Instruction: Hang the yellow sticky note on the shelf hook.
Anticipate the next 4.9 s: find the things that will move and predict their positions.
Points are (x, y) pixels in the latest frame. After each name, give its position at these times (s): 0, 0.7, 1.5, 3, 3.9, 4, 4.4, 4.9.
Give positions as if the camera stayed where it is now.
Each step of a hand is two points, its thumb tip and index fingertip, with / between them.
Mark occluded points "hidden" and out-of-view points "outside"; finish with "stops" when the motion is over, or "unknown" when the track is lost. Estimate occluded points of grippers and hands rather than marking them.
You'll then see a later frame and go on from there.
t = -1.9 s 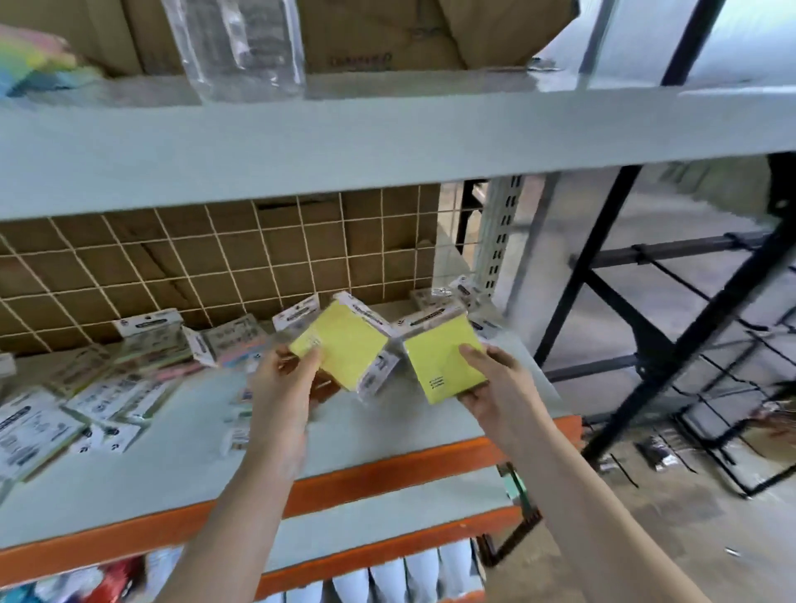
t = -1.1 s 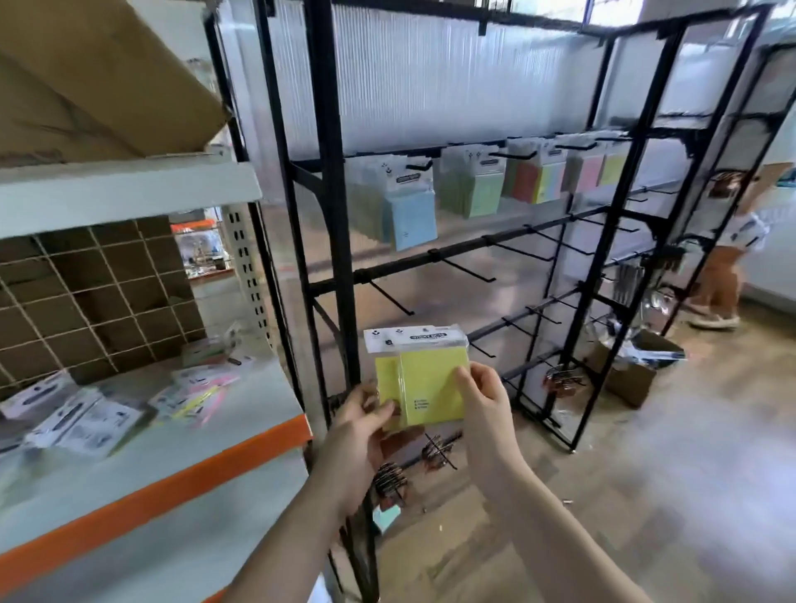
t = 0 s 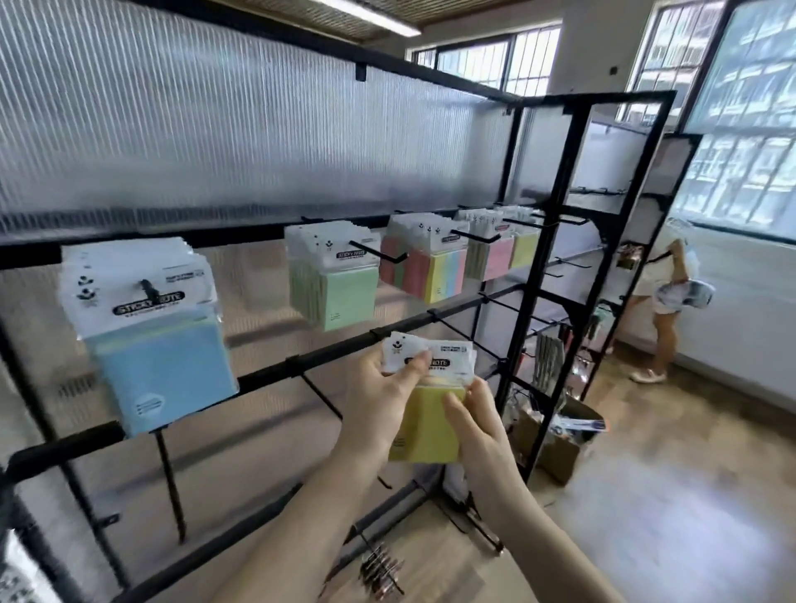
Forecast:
yellow sticky note pack: (428, 404) (518, 316) (603, 246) (545, 239) (533, 242) (533, 242) (533, 242) hidden
left hand: (432, 348)/(426, 355) (520, 282)/(523, 287) (603, 216)/(589, 227) (528, 237)/(530, 229) (532, 278)/(532, 271) (526, 286)/(523, 284) (443, 340)/(441, 341) outside
right hand: (442, 391)/(435, 379) (526, 298)/(512, 306) (599, 222)/(600, 231) (541, 230)/(546, 221) (519, 270)/(524, 280) (517, 281)/(524, 293) (458, 313)/(467, 326) (210, 567)/(225, 570)

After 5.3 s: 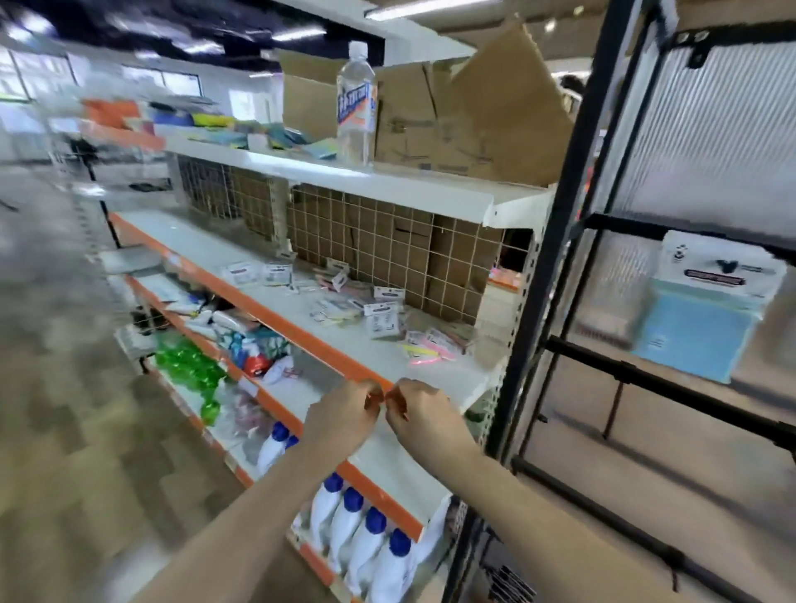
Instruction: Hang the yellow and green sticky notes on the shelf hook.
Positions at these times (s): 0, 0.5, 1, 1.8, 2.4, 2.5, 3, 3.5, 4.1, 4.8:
yellow sticky note pack: hidden hidden (338, 306) (338, 306) (329, 294) (324, 287) (319, 266) (384, 306) (456, 392) (764, 449)
green sticky note pack: (382, 321) (382, 321) (382, 321) (374, 314) (371, 303) (371, 303) (365, 302) (360, 351) (413, 459) (754, 555)
left hand: (374, 394)/(382, 402) (289, 327)/(298, 332) (304, 309)/(313, 308) (340, 313)/(346, 299) (325, 302)/(320, 305) (318, 289)/(316, 297) (305, 252)/(307, 264) (366, 299)/(363, 303) (423, 388)/(436, 394) outside/(793, 423)
right hand: (391, 395)/(396, 399) (326, 326)/(322, 319) (338, 313)/(341, 309) (358, 324)/(376, 318) (364, 320)/(373, 314) (365, 316)/(375, 311) (382, 312)/(369, 306) (399, 328)/(385, 335) (494, 396)/(469, 402) outside

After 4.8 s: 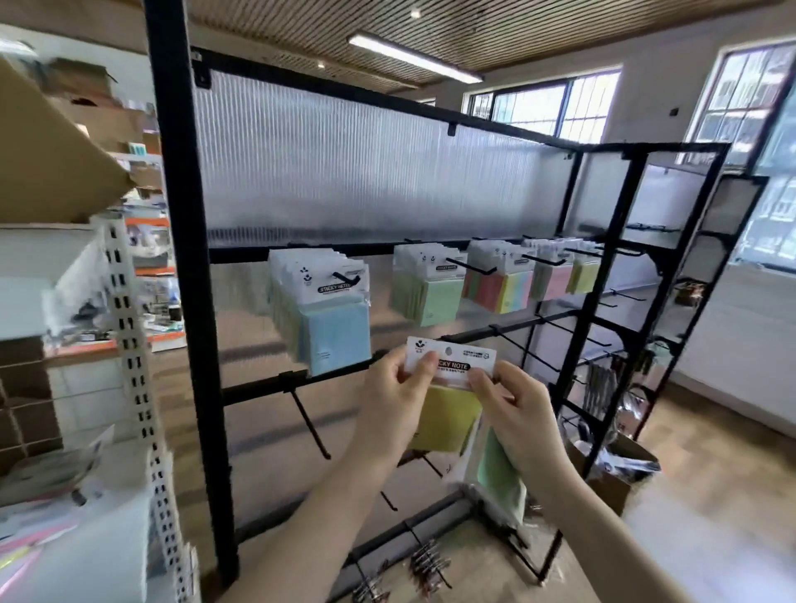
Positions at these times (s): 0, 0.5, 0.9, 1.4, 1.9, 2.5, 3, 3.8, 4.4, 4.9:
yellow sticky note pack: (445, 398) (510, 343) (500, 349) (512, 357) (484, 337) (465, 328) (461, 325) (585, 320) (634, 292) (651, 273)
green sticky note pack: (496, 472) (550, 381) (555, 336) (529, 302) (508, 299) (481, 291) (453, 289) stops
left hand: (440, 349)/(441, 370) (509, 299)/(501, 310) (503, 299)/(483, 330) (517, 295)/(494, 299) (483, 268)/(480, 282) (457, 270)/(441, 273) (441, 282)/(443, 289) (581, 287)/(582, 291) (630, 269)/(626, 272) (644, 250)/(648, 263)
right hand: (469, 369)/(479, 401) (536, 316)/(533, 332) (567, 291)/(559, 314) (533, 267)/(521, 291) (492, 260)/(502, 281) (470, 269)/(477, 261) (455, 278)/(460, 269) (573, 312)/(568, 321) (637, 270)/(637, 268) (647, 252)/(651, 254)

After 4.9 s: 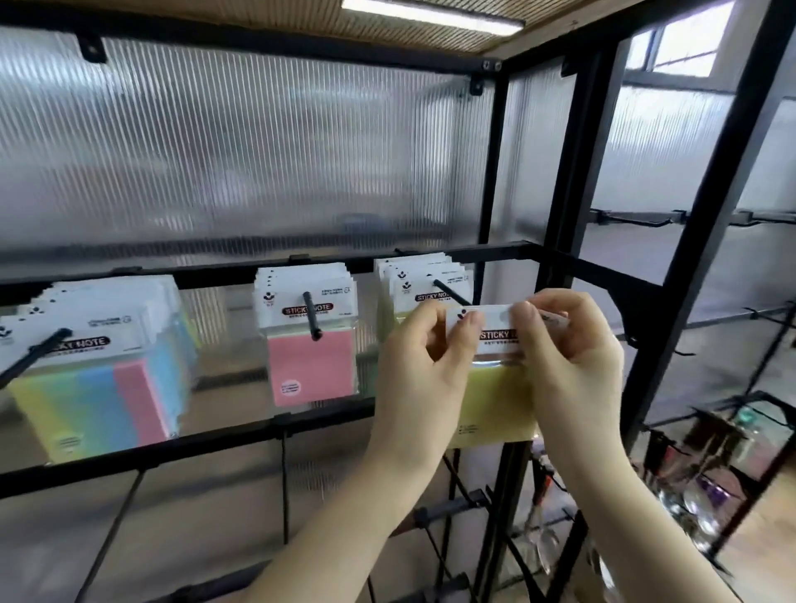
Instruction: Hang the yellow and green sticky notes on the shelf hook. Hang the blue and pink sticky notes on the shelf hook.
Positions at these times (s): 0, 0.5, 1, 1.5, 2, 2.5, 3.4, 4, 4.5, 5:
yellow sticky note pack: (496, 377) (500, 371) (454, 335) (447, 331) (447, 331) hidden hidden hidden hidden hidden
left hand: (481, 307)/(462, 354) (471, 308)/(476, 346) (413, 335)/(407, 339) (417, 367)/(419, 349) (302, 481)/(310, 468) outside unknown
right hand: (515, 306)/(520, 316) (493, 301)/(503, 307) (459, 319)/(476, 290) (438, 346)/(451, 341) (320, 458)/(312, 475) outside unknown

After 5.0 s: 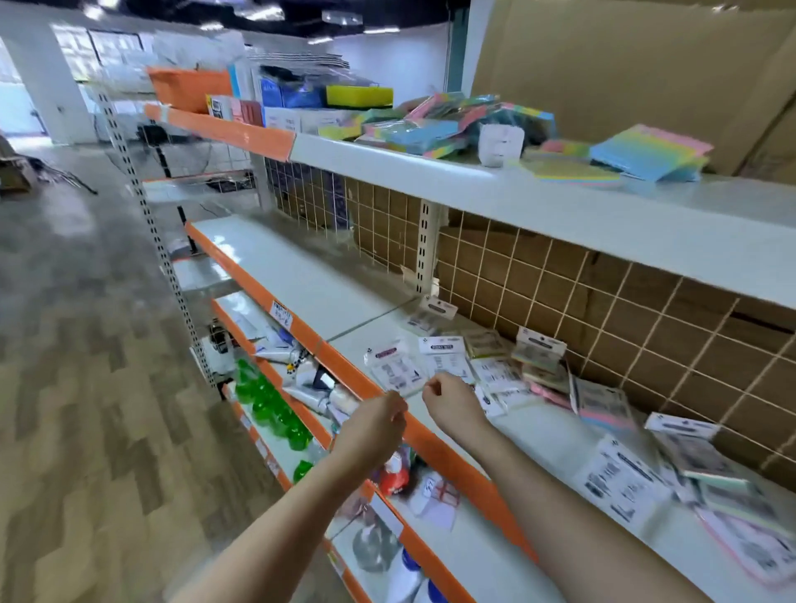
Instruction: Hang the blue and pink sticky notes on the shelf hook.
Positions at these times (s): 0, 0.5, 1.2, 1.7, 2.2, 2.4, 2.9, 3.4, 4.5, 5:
blue sticky note pack: (394, 369) (394, 369) (397, 342) (391, 338) (396, 332) (416, 338) (528, 415) outside hidden hidden
pink sticky note pack: (445, 359) (445, 359) (444, 357) (440, 357) (462, 357) (479, 380) (597, 492) outside hidden hidden
left hand: (393, 411)/(403, 409) (425, 378)/(406, 361) (420, 371)/(409, 353) (360, 394)/(378, 368) (394, 320)/(395, 324) (409, 325)/(414, 324) (498, 421)/(521, 402) outside unknown
right hand: (429, 387)/(426, 393) (422, 364)/(442, 355) (427, 375)/(446, 359) (424, 409)/(437, 380) (464, 384)/(460, 359) (489, 387)/(488, 375) (594, 505)/(603, 488) outside unknown

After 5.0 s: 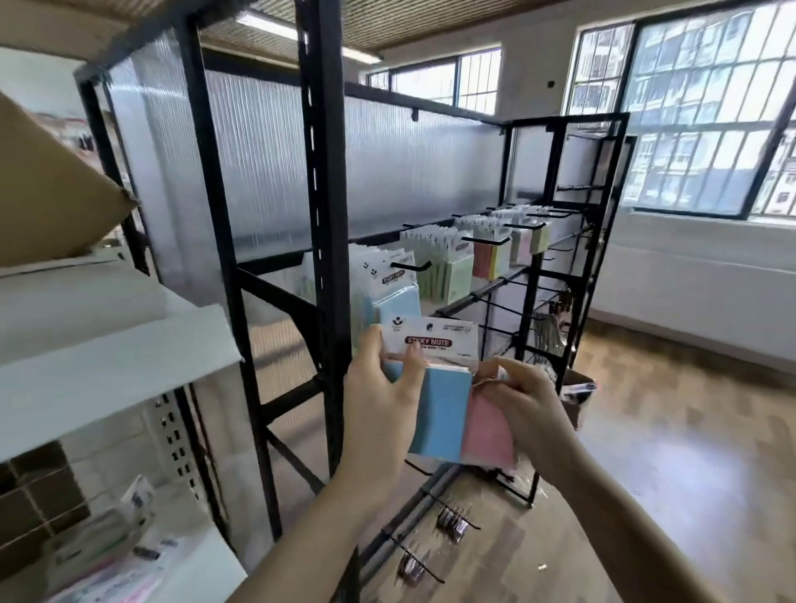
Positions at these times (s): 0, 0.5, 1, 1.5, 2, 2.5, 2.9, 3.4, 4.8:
blue sticky note pack: (429, 392) (442, 329) (445, 311) (437, 309) (404, 310) (398, 306) (398, 306) hidden hidden
pink sticky note pack: (490, 420) (495, 347) (490, 319) (473, 315) (448, 318) (491, 295) (549, 290) (592, 270) (528, 236)
left hand: (420, 340)/(409, 349) (433, 281)/(422, 304) (431, 255)/(426, 291) (415, 256)/(417, 294) (389, 274)/(368, 264) (469, 293)/(467, 289) (548, 273)/(526, 267) (578, 248)/(577, 256) (523, 231)/(515, 229)
right hand: (480, 384)/(463, 383) (477, 296)/(471, 321) (459, 276)/(459, 293) (441, 276)/(445, 292) (416, 282)/(422, 297) (481, 260)/(485, 272) (550, 258)/(541, 267) (598, 242)/(584, 248) (529, 233)/(530, 225)

